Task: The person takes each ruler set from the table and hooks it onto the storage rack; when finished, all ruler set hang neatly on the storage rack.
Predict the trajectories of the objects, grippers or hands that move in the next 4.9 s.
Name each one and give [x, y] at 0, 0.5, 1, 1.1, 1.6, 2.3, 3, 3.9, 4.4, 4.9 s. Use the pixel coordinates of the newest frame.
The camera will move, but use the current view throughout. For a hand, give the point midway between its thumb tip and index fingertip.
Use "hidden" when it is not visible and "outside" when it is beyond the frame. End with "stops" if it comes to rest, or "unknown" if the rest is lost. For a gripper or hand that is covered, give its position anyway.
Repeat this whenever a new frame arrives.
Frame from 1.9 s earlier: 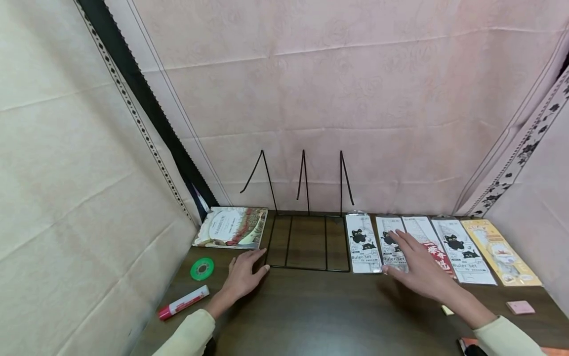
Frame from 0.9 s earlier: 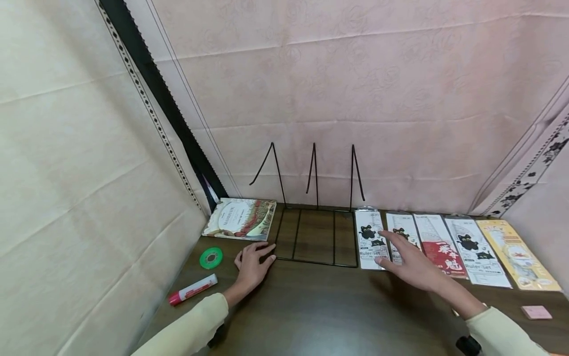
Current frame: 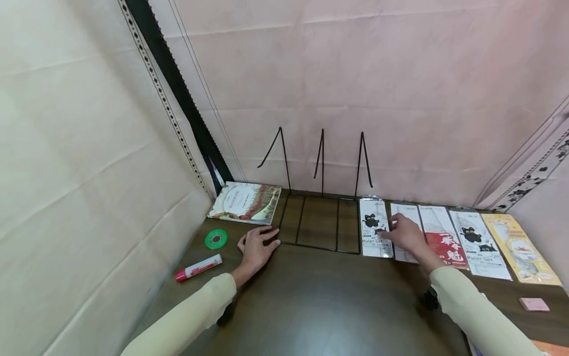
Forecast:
white ruler set with black cat print: [375, 227] [375, 227] [375, 227] [375, 227] [377, 230] [381, 225] [371, 221] [319, 212] [297, 210] [294, 200]
right hand: [383, 227] [380, 227] [383, 225] [382, 224] [383, 226] [388, 222] [380, 220] [333, 213] [312, 211] [309, 202]

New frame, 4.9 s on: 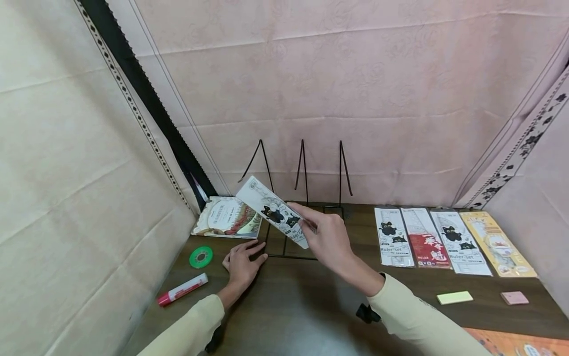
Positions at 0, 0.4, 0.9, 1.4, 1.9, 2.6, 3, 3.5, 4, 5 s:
white ruler set with black cat print: [275, 212] [276, 210] [274, 207] [277, 201] [275, 196] [274, 189] [270, 185] [266, 183] [266, 178] [260, 175]
right hand: [292, 212] [292, 210] [290, 205] [289, 199] [287, 196] [285, 189] [279, 190] [277, 193] [276, 188] [296, 199]

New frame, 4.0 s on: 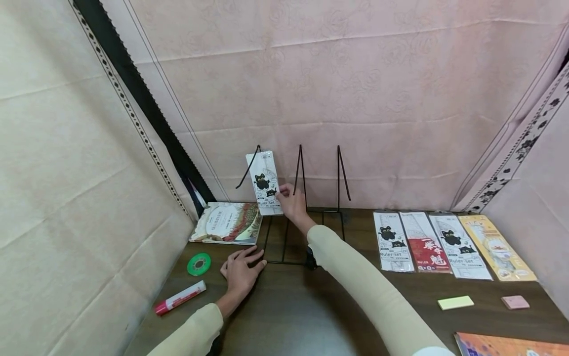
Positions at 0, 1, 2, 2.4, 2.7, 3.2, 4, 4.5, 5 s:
right hand: [275, 192] [295, 203] [359, 221] [382, 220] [387, 220] [396, 229] [390, 232] stops

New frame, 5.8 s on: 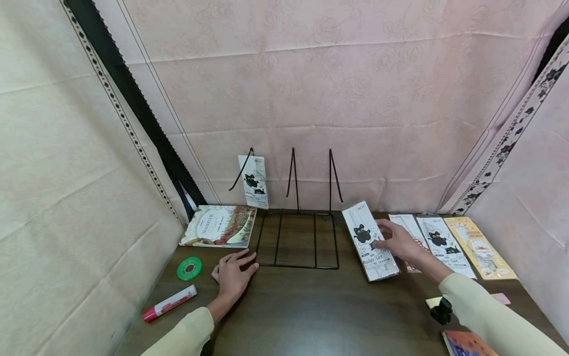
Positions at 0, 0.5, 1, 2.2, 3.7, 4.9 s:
white ruler set with black cat print: [370, 241] [362, 238] [347, 235] [316, 242] [307, 215] [297, 191]
right hand: [370, 233] [362, 230] [348, 229] [323, 242] [311, 214] [303, 189]

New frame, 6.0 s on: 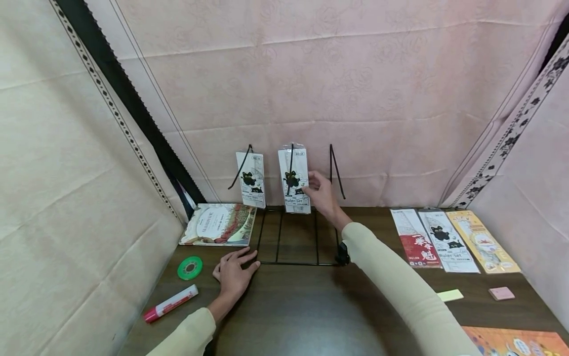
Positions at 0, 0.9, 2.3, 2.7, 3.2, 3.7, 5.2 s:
right hand: [300, 182] [300, 184] [360, 186] [388, 188] [422, 204] [417, 220] [414, 225]

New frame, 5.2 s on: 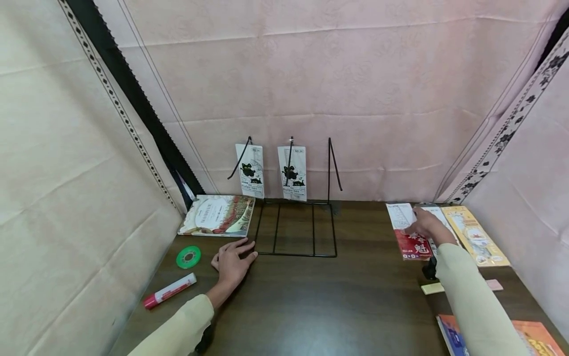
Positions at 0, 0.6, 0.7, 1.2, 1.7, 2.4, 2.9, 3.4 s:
red and white ruler set: [409, 231] [409, 229] [409, 229] [408, 229] [406, 230] [387, 232] [369, 231] [372, 226]
right hand: [409, 220] [409, 220] [408, 219] [411, 216] [409, 219] [387, 219] [377, 224] [385, 222]

